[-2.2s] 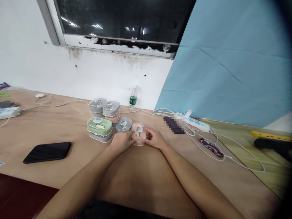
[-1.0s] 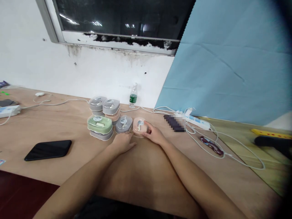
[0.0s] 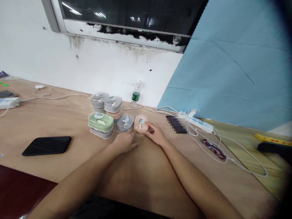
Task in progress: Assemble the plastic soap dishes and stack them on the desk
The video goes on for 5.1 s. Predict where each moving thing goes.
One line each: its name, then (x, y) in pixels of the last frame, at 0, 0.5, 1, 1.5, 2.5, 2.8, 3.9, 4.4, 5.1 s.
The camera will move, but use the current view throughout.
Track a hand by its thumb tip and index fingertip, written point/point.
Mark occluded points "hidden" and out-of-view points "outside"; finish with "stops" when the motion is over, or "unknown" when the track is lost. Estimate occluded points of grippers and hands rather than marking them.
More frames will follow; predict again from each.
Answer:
pink soap dish body: (141, 125) (141, 122) (139, 117) (132, 112) stops
gray soap dish body: (125, 123) (125, 123) (125, 122) (125, 124) (129, 128) (129, 127) (138, 132) (140, 132) (142, 133)
clear plastic lid: (125, 121) (125, 121) (125, 120) (125, 122) (129, 126) (129, 125) (138, 129) (140, 129) (159, 123)
clear plastic lid: (141, 122) (141, 119) (139, 115) (132, 110) stops
left hand: (138, 145)/(136, 131) (136, 134)/(134, 128) (135, 136)/(131, 126) (134, 133)/(129, 131) (136, 136)/(134, 130) (135, 133)/(132, 128) (138, 140)/(138, 130) (138, 141)/(132, 123) (137, 142)/(133, 125)
right hand: (144, 132)/(145, 122) (146, 128)/(148, 121) (143, 124)/(145, 116) (137, 127)/(136, 117) (137, 128)/(135, 123) (137, 129)/(134, 123) (145, 121)/(143, 116) (144, 136)/(145, 125) (169, 121)/(168, 129)

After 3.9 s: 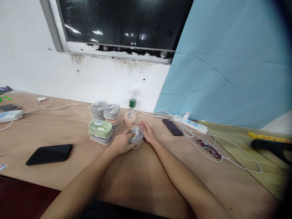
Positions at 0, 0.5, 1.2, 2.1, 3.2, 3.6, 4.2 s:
gray soap dish body: (136, 136) (137, 137) (138, 137) (137, 131) (147, 119) (147, 120) (147, 124)
clear plastic lid: (136, 134) (137, 133) (156, 127) (160, 127) (164, 127) stops
left hand: (136, 144)/(136, 134) (136, 146)/(130, 128) (136, 146)/(131, 130) (136, 138)/(130, 127) (140, 144)/(138, 136) (135, 145)/(133, 135) (135, 144)/(132, 135)
right hand: (142, 126)/(140, 121) (142, 141)/(142, 129) (165, 125)/(165, 133) (158, 129)/(160, 128) (146, 133)/(144, 132) (149, 127)/(144, 123) (148, 127)/(151, 123)

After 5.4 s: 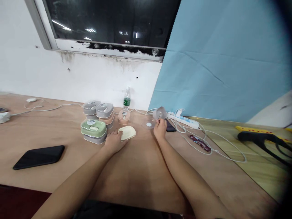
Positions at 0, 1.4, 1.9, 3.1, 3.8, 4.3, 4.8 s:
pink soap dish body: (124, 116) (124, 116) (124, 116) (120, 117) (125, 131) (129, 138) (130, 138)
gray soap dish body: (159, 114) (145, 121) stops
cream drain tray: (127, 132) (126, 134) (130, 135) (157, 124) (158, 124) (154, 122) (154, 124)
clear plastic lid: (124, 114) (124, 114) (124, 114) (120, 115) (125, 130) (129, 136) (130, 136)
left hand: (128, 140)/(122, 133) (127, 141)/(122, 132) (124, 129)/(124, 133) (128, 127)/(125, 118) (139, 142)/(132, 135) (135, 143)/(133, 133) (136, 143)/(134, 133)
right hand: (157, 121)/(156, 120) (150, 128)/(147, 124) (141, 136)/(138, 128) (158, 126)/(160, 123) (156, 127)/(158, 123) (153, 125)/(155, 121) (137, 127)/(140, 123)

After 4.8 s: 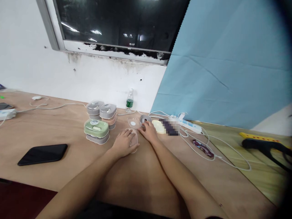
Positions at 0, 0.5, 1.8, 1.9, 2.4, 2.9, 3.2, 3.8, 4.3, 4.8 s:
pink soap dish body: (132, 140) (133, 141) (129, 146) (130, 142) (128, 136) (125, 128) (125, 126) (125, 126) (127, 127) (128, 127)
cream drain tray: hidden hidden hidden hidden hidden hidden (129, 136) (150, 114) (160, 122) (158, 124)
clear plastic lid: (132, 138) (133, 138) (126, 125) (128, 121) (132, 121) stops
left hand: (138, 145)/(136, 135) (138, 146)/(137, 134) (128, 133)/(123, 121) (133, 136)/(126, 123) (134, 146)/(128, 133) (125, 129)/(122, 123) (123, 128)/(119, 121) (125, 130)/(119, 121) (128, 133)/(122, 122) (129, 133)/(123, 123)
right hand: (140, 129)/(142, 125) (140, 130)/(142, 124) (129, 139)/(126, 137) (133, 131)/(130, 127) (136, 127)/(133, 126) (130, 140)/(129, 132) (128, 139)/(127, 139) (153, 123)/(150, 123) (163, 128)/(161, 128) (162, 131)/(159, 130)

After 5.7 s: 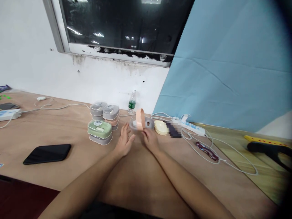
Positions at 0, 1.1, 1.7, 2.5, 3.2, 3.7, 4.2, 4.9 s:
pink soap dish body: (140, 119) (150, 123) stops
green soap dish body: (99, 129) (99, 129) (97, 128) (137, 147) (132, 145) (133, 145) (136, 145) (132, 136)
clear plastic lid: (99, 126) (99, 126) (97, 125) (137, 143) (130, 124) (136, 119) (136, 121) (138, 122)
left hand: (133, 135)/(128, 124) (123, 127)/(121, 120) (110, 134)/(111, 123) (147, 165)/(147, 154) (126, 129)/(124, 122) (138, 140)/(134, 131) (139, 153)/(136, 136) (134, 139)/(129, 127)
right hand: (144, 133)/(140, 130) (150, 129)/(148, 124) (148, 130)/(146, 126) (146, 131)/(143, 129) (137, 140)/(136, 132) (139, 128)/(136, 124) (137, 128)/(133, 126) (139, 128)/(135, 124)

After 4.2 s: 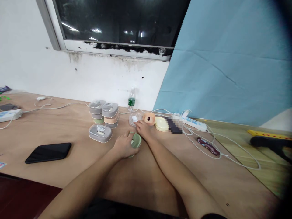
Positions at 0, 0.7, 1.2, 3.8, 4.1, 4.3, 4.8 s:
green soap dish body: (135, 142) (131, 134) hidden (131, 118) (153, 114) (151, 116) (148, 116)
cream drain tray: hidden (131, 146) (133, 137) (164, 123) stops
left hand: (139, 150)/(135, 133) (134, 136)/(128, 124) unknown
right hand: (137, 125)/(133, 123) (138, 125)/(135, 122) (136, 128)/(134, 121) (134, 131)/(132, 129) (152, 121)/(151, 118) stops

